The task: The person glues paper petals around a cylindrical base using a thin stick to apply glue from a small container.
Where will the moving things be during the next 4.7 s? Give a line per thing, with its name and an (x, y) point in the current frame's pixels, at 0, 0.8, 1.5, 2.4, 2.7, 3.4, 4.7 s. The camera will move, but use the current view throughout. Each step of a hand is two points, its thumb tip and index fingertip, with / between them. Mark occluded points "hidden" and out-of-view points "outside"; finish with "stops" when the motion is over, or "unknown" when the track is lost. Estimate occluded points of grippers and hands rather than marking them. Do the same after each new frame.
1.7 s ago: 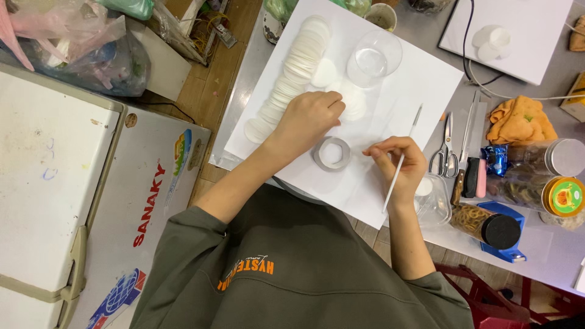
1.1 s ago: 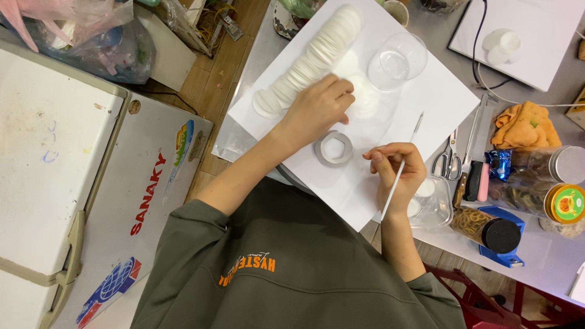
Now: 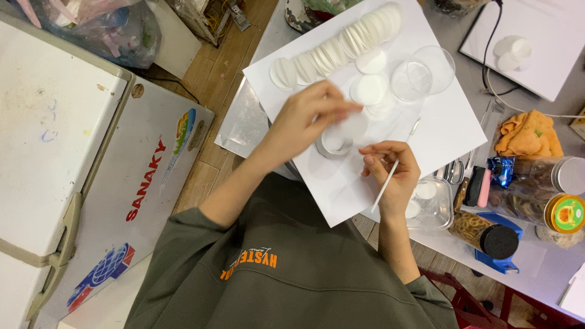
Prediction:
thin white glue brush: (396, 165) (379, 158) (378, 158) (371, 143) (404, 124) (476, 84) (419, 192)
round white paper petal: (352, 122) (335, 156) (334, 157) (338, 152) hidden hidden hidden
left hand: (342, 119)/(358, 109) (324, 151)/(318, 137) (324, 150)/(317, 145) (335, 157)/(321, 146) (334, 151)/(327, 142) (338, 158)/(330, 151) (335, 155)/(330, 149)
right hand: (368, 156)/(377, 149) (351, 149)/(371, 161) (348, 149)/(368, 161) (355, 153)/(364, 155) (402, 136)/(409, 106) (450, 76)/(456, 89) (391, 162)/(402, 169)

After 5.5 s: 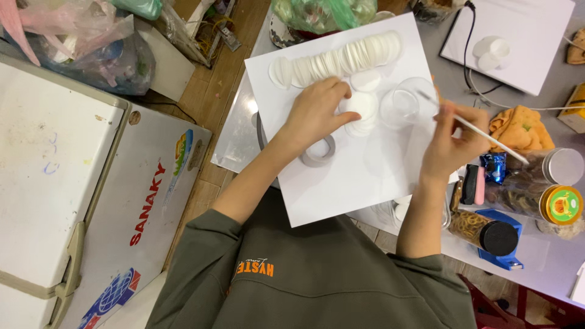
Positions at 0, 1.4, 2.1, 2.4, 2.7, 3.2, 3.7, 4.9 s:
thin white glue brush: (472, 127) (378, 158) (392, 156) (359, 157) (358, 154) (357, 153) (357, 154) (426, 125)
round white paper petal: hidden (331, 167) (343, 159) (314, 164) (314, 162) (315, 160) (315, 160) hidden
left hand: (355, 118)/(344, 100) (308, 150)/(298, 150) (306, 158)/(305, 155) (301, 157)/(292, 163) (304, 158)/(296, 164) (304, 155)/(296, 163) (306, 156)/(297, 162) (320, 167)/(315, 154)
right hand: (447, 99)/(447, 109) (341, 162)/(366, 154) (358, 147)/(381, 149) (326, 156)/(349, 154) (325, 153)/(349, 151) (325, 151)/(348, 150) (323, 152)/(346, 152) (431, 137)/(415, 114)

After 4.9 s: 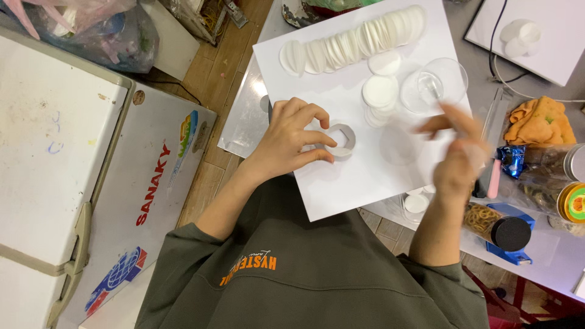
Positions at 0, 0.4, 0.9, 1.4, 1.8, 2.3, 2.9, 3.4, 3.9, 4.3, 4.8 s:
thin white glue brush: (455, 126) (483, 83) (414, 182) (411, 186) (506, 109) (490, 133) (439, 153) (428, 166) (386, 163) stops
round white paper petal: hidden hidden hidden hidden hidden hidden hidden (377, 155) (337, 160) stops
left hand: (332, 165)/(328, 151) (334, 158)/(330, 148) (347, 153)/(341, 149) (347, 156)/(341, 151) (328, 149)/(331, 141) (368, 107)/(374, 95) (389, 110)/(386, 113) (340, 163)/(333, 158) (328, 158)/(316, 161) (326, 156)/(317, 161) (324, 154)/(315, 160)
right hand: (460, 140)/(442, 112) (460, 76)/(463, 86) (392, 168)/(402, 169) (385, 170)/(394, 173) (478, 96)/(489, 98) (480, 110)/(489, 114) (422, 130)/(424, 128) (395, 149)/(423, 152) (349, 157)/(381, 156) (350, 154)/(380, 150) (348, 151)/(378, 148)

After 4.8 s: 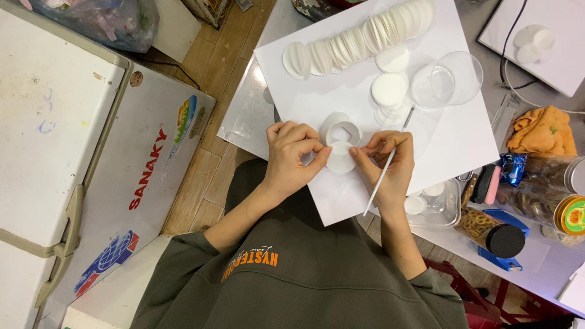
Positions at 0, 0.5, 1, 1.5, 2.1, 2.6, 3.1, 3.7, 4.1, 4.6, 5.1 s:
thin white glue brush: (388, 162) (385, 160) (383, 158) (371, 154) (524, 91) (398, 182) (377, 193) (402, 170) (450, 177) (448, 167) (442, 165)
left hand: (330, 151)/(320, 157) (329, 149)/(318, 156) (341, 156)/(332, 149) (339, 154)/(330, 147) (328, 149)/(323, 144) (336, 153)/(328, 145) (337, 150)/(323, 141) (333, 147)/(332, 136) (327, 146)/(326, 143) (381, 99)/(387, 96) (378, 95)/(381, 93)
right hand: (354, 149)/(385, 148) (350, 149)/(381, 148) (347, 149)/(379, 147) (354, 155)/(364, 156) (491, 78)/(498, 89) (375, 161)/(389, 168) (357, 164)/(369, 177) (377, 149)/(392, 158) (434, 144)/(443, 150) (443, 145)/(450, 146) (436, 147)/(444, 147)

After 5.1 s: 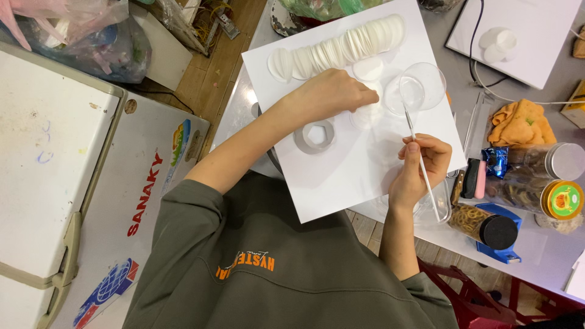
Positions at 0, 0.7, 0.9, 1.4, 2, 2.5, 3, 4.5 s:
thin white glue brush: (420, 161) (414, 162) (408, 164) (367, 155) (360, 155) (359, 155) (358, 155) (475, 85)
round white paper petal: hidden (378, 137) (360, 145) (321, 156) (316, 157) (316, 156) (315, 155) hidden
left hand: (356, 100)/(358, 98) (371, 160)/(372, 154) (343, 167)/(337, 162) (302, 151)/(294, 150) (305, 154)/(298, 158) (304, 153)/(298, 159) (304, 151)/(293, 155) (319, 150)/(310, 147)
right hand: (413, 143)/(420, 144) (396, 150)/(401, 152) (376, 143)/(400, 153) (337, 146)/(363, 152) (329, 145)/(355, 152) (330, 145)/(354, 153) (327, 147)/(352, 153) (459, 59)/(458, 86)

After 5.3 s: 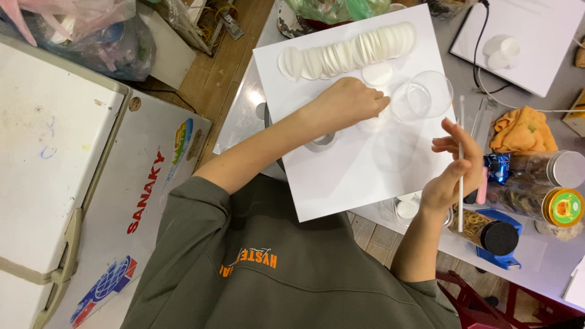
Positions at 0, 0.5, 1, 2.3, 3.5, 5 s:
thin white glue brush: (461, 163) (436, 159) (430, 150) (409, 149) (364, 152) (414, 164)
cylindrical ring base with petals: (320, 140) (320, 140) hidden (316, 129) (317, 127) (304, 118)
round white paper petal: hidden hidden (396, 125) (354, 139) (316, 149) (364, 145)
left hand: (370, 107)/(368, 101) (379, 113)/(371, 108) (386, 126)/(374, 112) (322, 145)/(316, 129) (307, 141)/(298, 149) (257, 102)/(306, 96)
right hand: (464, 165)/(456, 126) (437, 148)/(421, 130) (408, 128)/(415, 135) (372, 139)/(403, 140) (332, 145)/(356, 142) (380, 144)/(411, 152)

